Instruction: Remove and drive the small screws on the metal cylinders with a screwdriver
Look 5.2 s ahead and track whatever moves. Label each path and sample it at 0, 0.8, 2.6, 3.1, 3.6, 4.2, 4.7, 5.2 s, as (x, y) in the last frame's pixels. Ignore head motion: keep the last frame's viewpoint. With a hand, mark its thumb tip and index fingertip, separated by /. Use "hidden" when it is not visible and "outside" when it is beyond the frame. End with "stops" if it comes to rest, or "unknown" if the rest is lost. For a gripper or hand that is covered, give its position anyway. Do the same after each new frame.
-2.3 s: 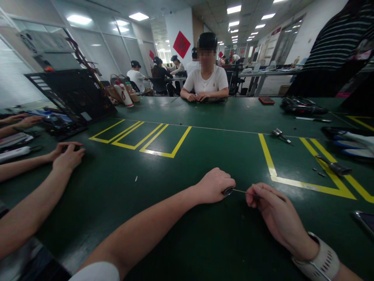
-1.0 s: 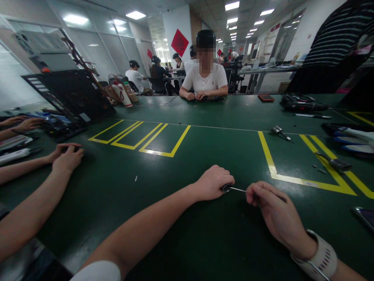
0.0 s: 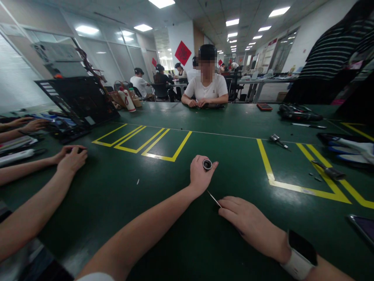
purple-handled screwdriver: (222, 208) (248, 214) (294, 137) (273, 142) (241, 171) (250, 189) (257, 207) (248, 217)
dark metal cylinder: (206, 165) (236, 227) (290, 196) stops
dark metal cylinder: (276, 140) (276, 140) (276, 140) (261, 141) (225, 176) (217, 198) (216, 190) (217, 192)
left hand: (217, 162)/(210, 164) (252, 250)/(235, 219) (281, 216)/(262, 196) (241, 207)/(234, 199) (229, 194)/(219, 171) (236, 202)/(232, 190) (234, 198)/(225, 192) (232, 196)/(224, 196)
right hand: (235, 217)/(216, 218) (257, 223)/(241, 215) (279, 138)/(281, 133) (262, 141)/(261, 139) (240, 180)/(230, 176) (239, 195)/(234, 185) (251, 202)/(250, 209) (238, 212)/(237, 221)

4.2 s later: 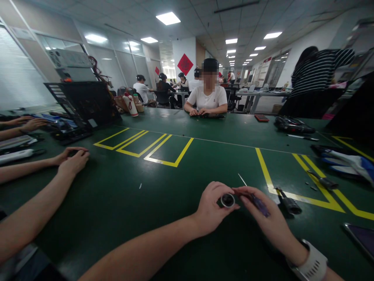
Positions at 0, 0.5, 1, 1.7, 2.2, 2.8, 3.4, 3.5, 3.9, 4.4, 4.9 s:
purple-handled screwdriver: (252, 195) (260, 211) (252, 222) (256, 209) (257, 211) (256, 212) (259, 215) (259, 215) (262, 211) (253, 206) (261, 211)
dark metal cylinder: (226, 200) (222, 195) (222, 198) (223, 201) (224, 204) (224, 203) (223, 202) (223, 202) (215, 189) (221, 201) (220, 195)
left hand: (239, 208)/(235, 196) (237, 204)/(228, 198) (234, 202)/(226, 202) (235, 206)/(228, 206) (233, 208)/(229, 208) (235, 207)/(228, 207) (235, 206)/(228, 206) (235, 206)/(228, 206) (222, 191)/(219, 192) (229, 206)/(229, 202) (228, 201)/(225, 197)
right hand: (242, 200)/(237, 192) (255, 206)/(254, 214) (243, 217)/(242, 226) (250, 202)/(248, 212) (249, 201)/(249, 213) (250, 202)/(250, 213) (257, 207)/(255, 219) (258, 205)/(255, 218) (260, 200)/(257, 211) (248, 198)/(247, 209) (259, 203)/(257, 215)

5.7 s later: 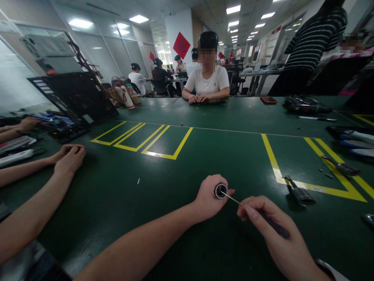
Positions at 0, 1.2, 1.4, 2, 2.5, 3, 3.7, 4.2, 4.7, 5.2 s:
purple-handled screwdriver: (255, 214) (252, 207) (252, 207) (255, 205) (258, 206) (254, 209) (255, 208) (259, 207) (257, 205) (274, 204)
left hand: (234, 192)/(225, 193) (233, 194)/(227, 195) (232, 194)/(227, 194) (225, 191)/(225, 189) (227, 192)/(227, 184) (223, 190)/(230, 190) (224, 192)/(232, 193) (224, 189)/(227, 184) (232, 199)/(232, 194) (230, 196)/(231, 187)
right hand: (248, 209)/(241, 215) (249, 196)/(248, 206) (250, 195)/(249, 205) (249, 197)/(247, 206) (251, 200)/(246, 207) (244, 204)/(243, 213) (246, 203)/(245, 214) (251, 200)/(252, 213) (248, 199)/(251, 213) (265, 194)/(266, 202)

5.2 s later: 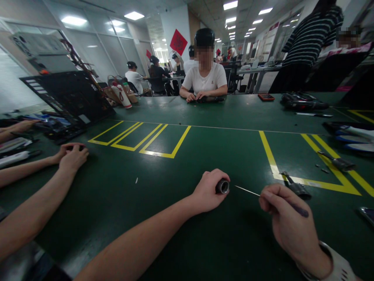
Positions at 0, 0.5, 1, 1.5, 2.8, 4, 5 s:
purple-handled screwdriver: (271, 200) (260, 208) (255, 200) (257, 200) (255, 198) (257, 198) (262, 190)
dark metal cylinder: (221, 187) (223, 189) (223, 193) (224, 194) (224, 193) (221, 191) (201, 174)
left hand: (228, 193)/(229, 184) (229, 196)/(229, 190) (227, 196)/(228, 195) (227, 198)/(229, 195) (225, 196)/(227, 195) (226, 196)/(228, 192) (208, 185)/(209, 174)
right hand: (261, 191)/(262, 198) (251, 200)/(251, 213) (250, 190)/(253, 200) (251, 192)/(253, 202) (252, 190)/(254, 198) (250, 190)/(254, 202) (257, 181)/(259, 188)

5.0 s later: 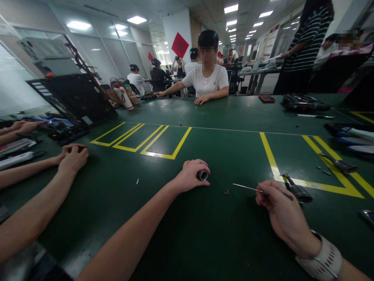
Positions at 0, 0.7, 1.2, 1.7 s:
dark metal cylinder: (202, 175) (197, 173) (211, 186) (215, 190)
left hand: (208, 186)/(209, 175) (201, 185)/(206, 173) (216, 200)/(221, 188) (226, 205)/(227, 185)

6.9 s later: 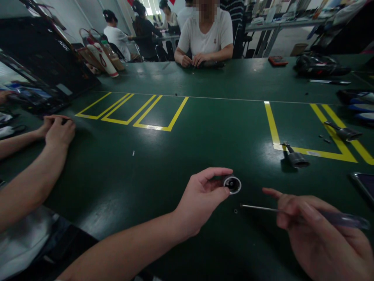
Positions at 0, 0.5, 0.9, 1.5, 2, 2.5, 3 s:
purple-handled screwdriver: (301, 215) (291, 237) (275, 237) (269, 243) (293, 241) (277, 207) (275, 210)
dark metal cylinder: (231, 184) (233, 190) (233, 193) (231, 196) (229, 189) (229, 178) (227, 175)
left hand: (235, 191)/(234, 173) (237, 197)/(236, 182) (238, 196)/(236, 185) (234, 196)/(237, 191) (233, 193)/(235, 183) (235, 184)/(229, 170) (232, 179)/(228, 167)
right hand: (302, 210)/(289, 213) (291, 248)/(291, 251) (270, 240)/(270, 252) (262, 249)/(258, 257) (292, 248)/(291, 256) (270, 198)/(267, 210) (269, 204)/(266, 215)

